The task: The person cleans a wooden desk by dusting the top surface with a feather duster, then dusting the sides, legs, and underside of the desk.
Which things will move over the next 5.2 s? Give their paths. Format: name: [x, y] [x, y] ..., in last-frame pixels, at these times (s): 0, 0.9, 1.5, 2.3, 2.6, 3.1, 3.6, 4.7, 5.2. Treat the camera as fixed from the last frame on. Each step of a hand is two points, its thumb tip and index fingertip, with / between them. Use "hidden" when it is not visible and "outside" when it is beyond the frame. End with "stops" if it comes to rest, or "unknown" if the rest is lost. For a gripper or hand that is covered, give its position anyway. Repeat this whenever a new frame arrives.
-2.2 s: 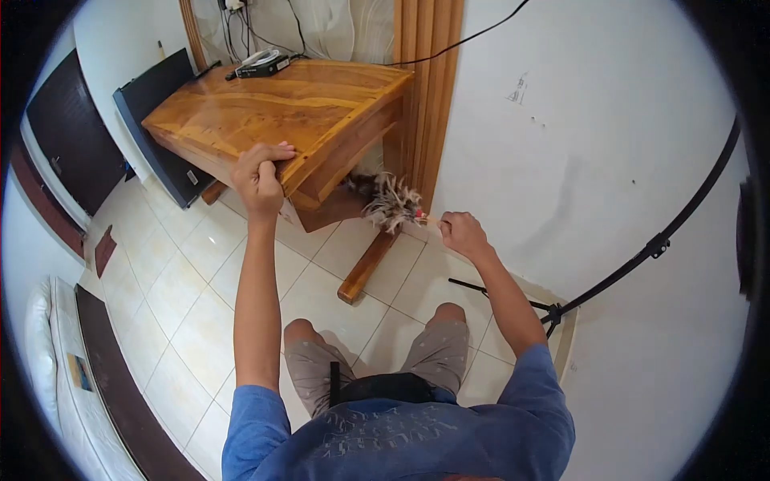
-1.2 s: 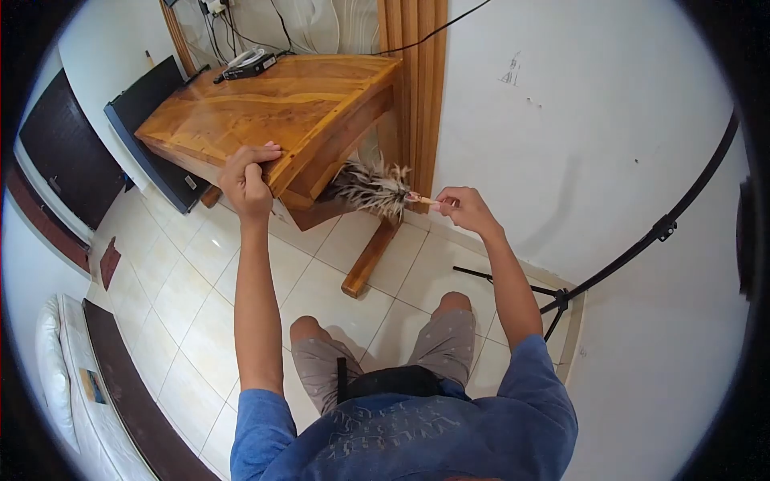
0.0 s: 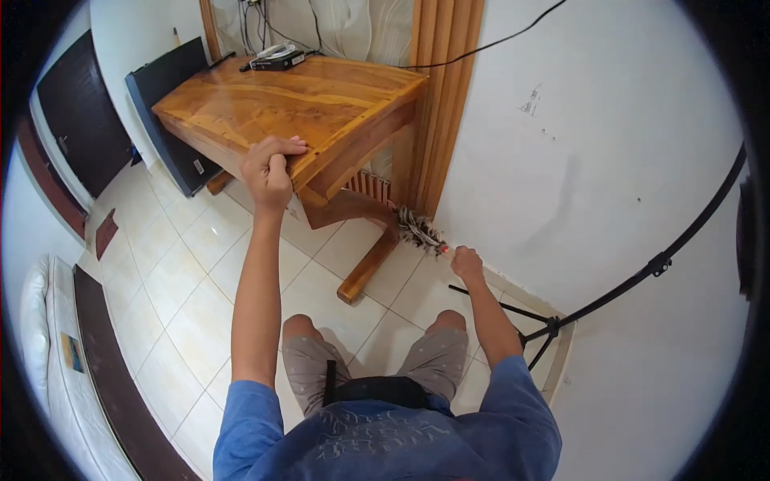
feather duster: [426, 236] [392, 213] [415, 271] [378, 282] [392, 262] [391, 270] [400, 246] [393, 239] [398, 244]
right hand: [457, 257]/[457, 254] [441, 239]/[441, 237] [445, 290]/[448, 289] [427, 301]/[426, 302] [430, 286]/[431, 287] [433, 296]/[433, 295] [435, 275]/[436, 274] [437, 272]/[438, 269] [431, 270]/[435, 271]

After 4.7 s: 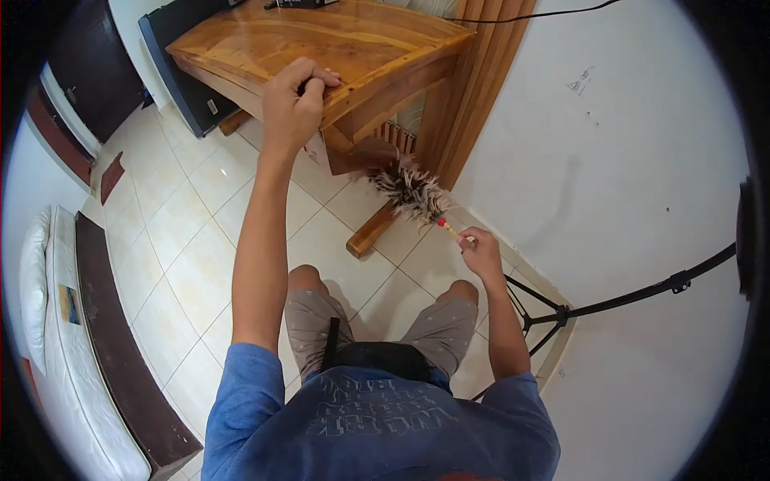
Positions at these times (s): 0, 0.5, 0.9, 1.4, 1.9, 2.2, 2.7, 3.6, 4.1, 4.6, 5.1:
feather duster: [417, 196] [420, 202] [397, 196] [426, 213] [426, 221] [397, 240] [387, 270] [406, 241] [390, 241] [425, 202] [389, 217]
right hand: [460, 238]/[462, 235] [451, 235]/[455, 236] [449, 239]/[450, 239] [456, 247]/[457, 244] [453, 257]/[449, 256] [438, 273]/[435, 272] [439, 289]/[437, 285] [439, 240]/[443, 235] [420, 224]/[423, 220] [450, 197]/[453, 195] [430, 210]/[425, 205]

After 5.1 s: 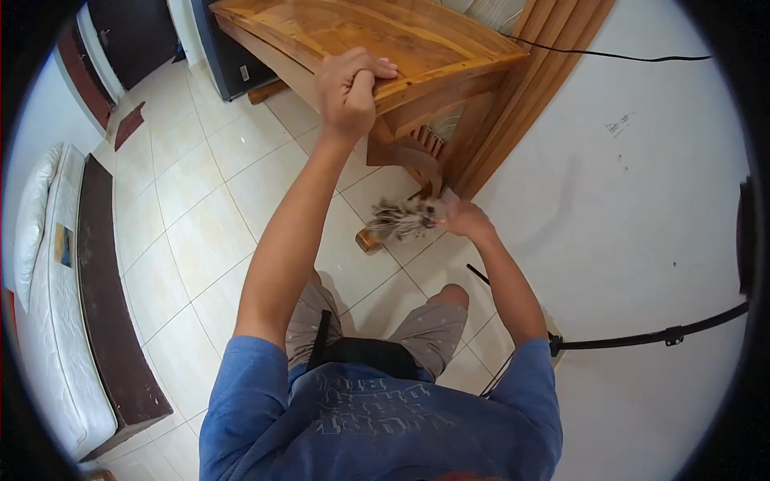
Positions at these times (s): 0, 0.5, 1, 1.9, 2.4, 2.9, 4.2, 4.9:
feather duster: [409, 218] [355, 207] [353, 223] [416, 184] [411, 193] [407, 187] [439, 131] [350, 168]
right hand: [451, 219]/[446, 213] [374, 196]/[371, 186] [335, 180]/[333, 166] [369, 171]/[375, 169] [377, 199]/[380, 202] [370, 203]/[367, 204] [371, 152]/[377, 150] [320, 185]/[322, 184]

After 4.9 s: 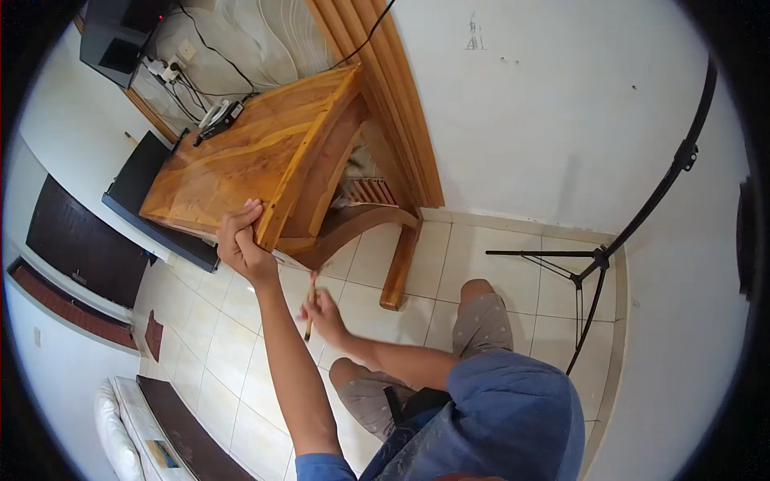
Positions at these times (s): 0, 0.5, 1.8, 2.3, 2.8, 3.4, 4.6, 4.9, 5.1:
feather duster: [316, 272] [365, 193] [255, 291] [187, 292] [188, 278] [336, 249] [346, 242] [343, 242] [335, 238]
left hand: [242, 226]/[258, 211] [246, 225]/[258, 209] [270, 344]/[274, 342] [269, 354]/[273, 353] [262, 378]/[265, 377] [200, 298]/[204, 296] [223, 289]/[225, 287] stops
right hand: [305, 301]/[307, 299] [348, 249]/[350, 249] [255, 318]/[257, 312] [192, 318]/[197, 314] [212, 302]/[213, 303] [341, 273]/[339, 276] [342, 272]/[343, 272] [337, 270]/[338, 271] [336, 269]/[336, 270]

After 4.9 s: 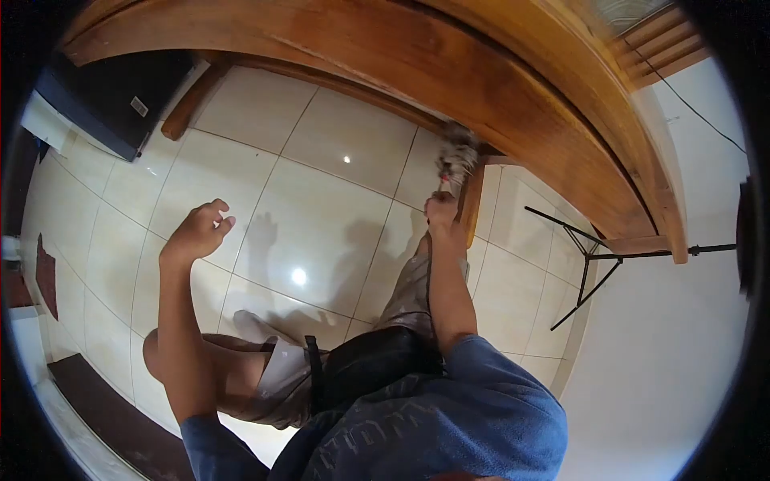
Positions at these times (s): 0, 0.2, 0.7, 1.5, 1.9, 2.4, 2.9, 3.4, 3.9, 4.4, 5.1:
feather duster: [455, 161] [441, 151] [429, 149] [426, 156] [419, 155] [451, 171] [451, 157] [388, 136] [408, 141] [403, 137] [450, 160]
left hand: [231, 221]/[224, 212] [226, 224]/[219, 216] [241, 218]/[234, 209] [257, 216]/[249, 208] [253, 219]/[245, 211] [251, 221]/[243, 210] [250, 223]/[241, 213] [243, 212]/[236, 203] [241, 191]/[237, 182] [226, 180]/[228, 178] [193, 178]/[198, 173]
right hand: [432, 194]/[430, 195] [430, 193]/[428, 193] [432, 195]/[428, 198] [429, 201]/[426, 199] [426, 202]/[422, 200] [437, 202]/[435, 201] [431, 192]/[433, 191] [399, 186]/[398, 183] [396, 189]/[393, 185] [380, 177]/[378, 173] [442, 189]/[439, 188]

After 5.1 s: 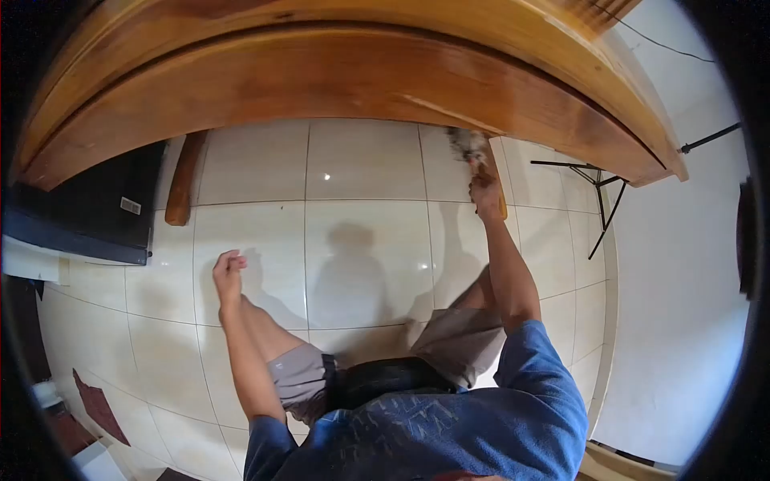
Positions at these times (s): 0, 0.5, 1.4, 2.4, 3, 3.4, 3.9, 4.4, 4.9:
feather duster: [472, 150] [491, 152] [488, 151] [421, 148] [368, 150] [352, 149] [397, 151] [331, 152] [376, 147]
left hand: [235, 257]/[239, 251] [228, 265]/[232, 258] [248, 259]/[252, 254] [275, 199]/[277, 198] [266, 223]/[260, 214] [257, 217]/[254, 209] [229, 230]/[228, 227] stops
right hand: [474, 178]/[471, 178] [489, 183]/[484, 182] [482, 180]/[482, 180] [423, 181]/[421, 181] [383, 193]/[381, 190] [371, 199]/[368, 196] [377, 196]/[375, 193] [356, 200]/[352, 196] [363, 195]/[360, 194]

